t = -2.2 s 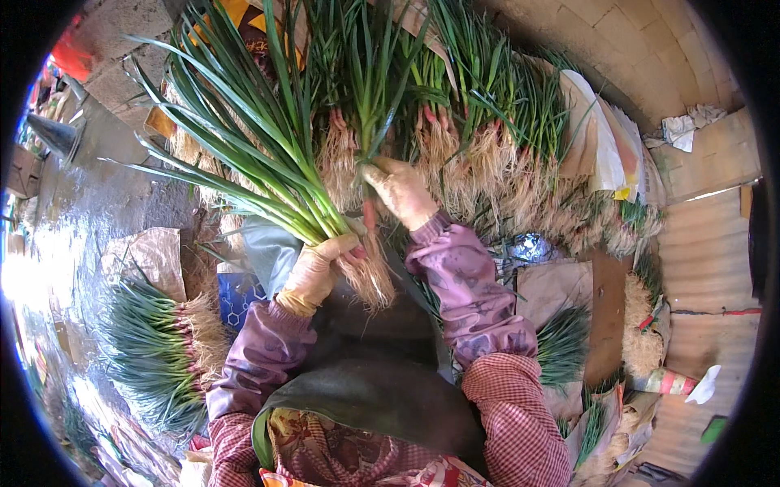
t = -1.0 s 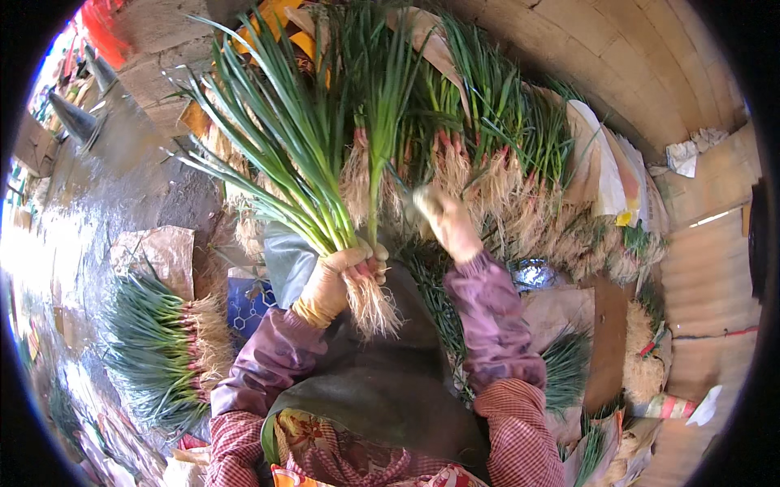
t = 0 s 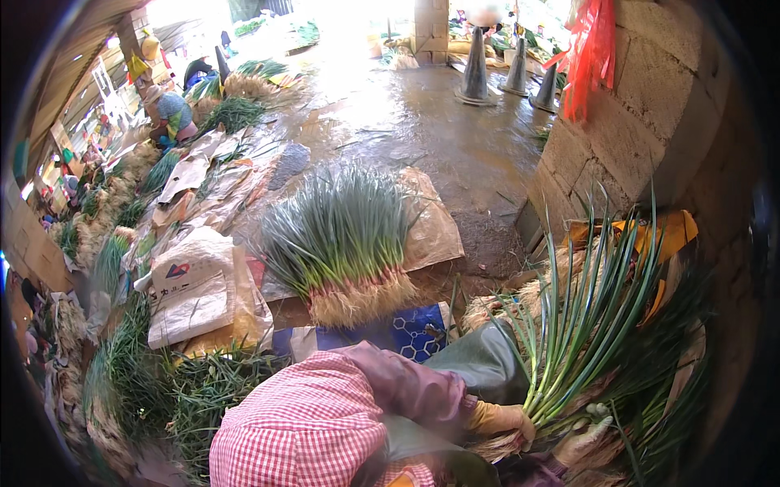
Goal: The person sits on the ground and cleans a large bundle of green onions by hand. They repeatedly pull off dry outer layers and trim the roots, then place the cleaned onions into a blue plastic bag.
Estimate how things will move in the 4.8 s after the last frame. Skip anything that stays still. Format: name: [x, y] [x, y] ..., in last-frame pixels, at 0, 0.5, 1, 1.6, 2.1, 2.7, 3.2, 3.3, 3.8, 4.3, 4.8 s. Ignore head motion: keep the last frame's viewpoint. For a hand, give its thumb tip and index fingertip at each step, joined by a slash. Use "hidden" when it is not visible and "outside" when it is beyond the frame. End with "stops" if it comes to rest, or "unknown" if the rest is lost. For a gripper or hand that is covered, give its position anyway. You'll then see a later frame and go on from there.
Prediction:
large bunch of green onions: [570, 353] [574, 352] [561, 363] [581, 345] [580, 341] [577, 345] [578, 345] [588, 346] [571, 342] [570, 349] [567, 348]
left hand: [529, 442]/[526, 449] [538, 432]/[534, 442] [530, 429]/[528, 443] [532, 387]/[555, 401] [538, 390]/[557, 400] [539, 407]/[542, 409] [541, 395]/[555, 408] [546, 395]/[557, 406] [539, 406]/[542, 408] [534, 408]/[540, 411] [531, 408]/[537, 409]
right hand: [606, 420]/[603, 407] [541, 454]/[558, 444] [540, 432]/[536, 432] [612, 386]/[609, 394] [618, 376]/[614, 385] [559, 408]/[556, 410] [596, 389]/[594, 397] [605, 382]/[603, 389] [552, 412]/[553, 413] [569, 408]/[560, 403] [568, 404]/[566, 405]

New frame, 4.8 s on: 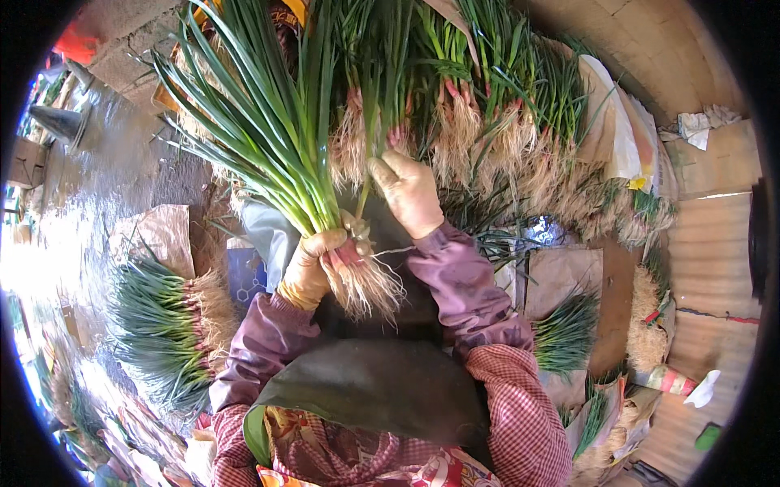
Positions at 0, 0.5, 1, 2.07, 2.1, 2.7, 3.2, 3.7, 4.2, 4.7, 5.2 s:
large bunch of green onions: [280, 161] [281, 163] [242, 160] [244, 172] [251, 177] [240, 188] [307, 204] [304, 206] [305, 208] [266, 232] [286, 180]
single green onion with forked leaves: [372, 158] [371, 160] [368, 113] [348, 134] [351, 136] [355, 132] [402, 191] [399, 194] [404, 199] hidden hidden
slender single green onion: hidden hidden hidden [399, 175] [399, 175] [534, 158] [417, 191] [408, 200] [420, 202] [672, 179] hidden
left hand: [338, 235]/[348, 219] [339, 238]/[350, 224] [314, 263]/[329, 244] [304, 265]/[314, 243] [309, 264]/[317, 243] [319, 272]/[326, 247] [385, 286]/[395, 268] [376, 280]/[381, 265] [372, 298]/[379, 283] [366, 338]/[368, 321] [376, 287]/[380, 277]
right hand: [371, 165]/[372, 166] [380, 190]/[378, 190] [418, 182]/[427, 176] [461, 258]/[467, 245] [453, 249]/[460, 236] [534, 180]/[514, 177] [412, 223]/[401, 225] [400, 220]/[411, 226] [430, 238]/[427, 231] [646, 154]/[625, 145] [405, 105]/[424, 105]

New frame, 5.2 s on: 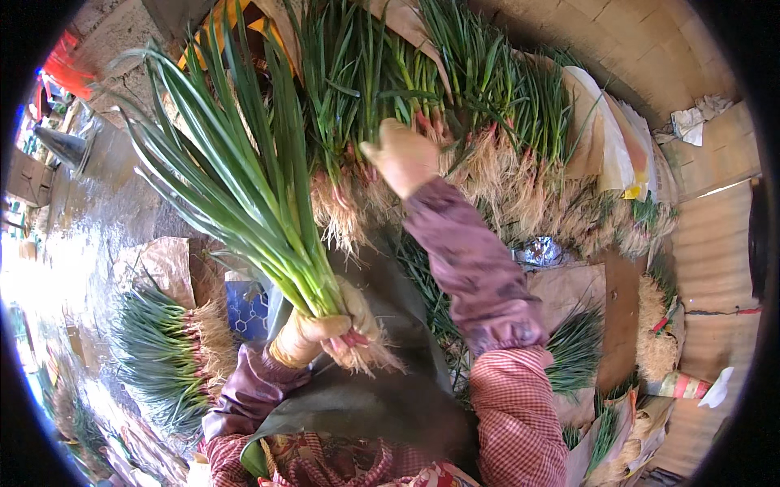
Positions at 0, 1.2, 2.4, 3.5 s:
large bunch of green onions: [258, 222] [223, 217] [251, 213] [265, 240]
single long green onion: hidden [290, 170] [334, 180] [319, 211]
left hand: [344, 322]/[351, 312] [287, 294]/[297, 278] [330, 271]/[339, 255] [332, 296]/[352, 278]
right hand: [382, 138]/[402, 137] [407, 120]/[407, 122] [352, 219]/[361, 214] [321, 236]/[334, 232]

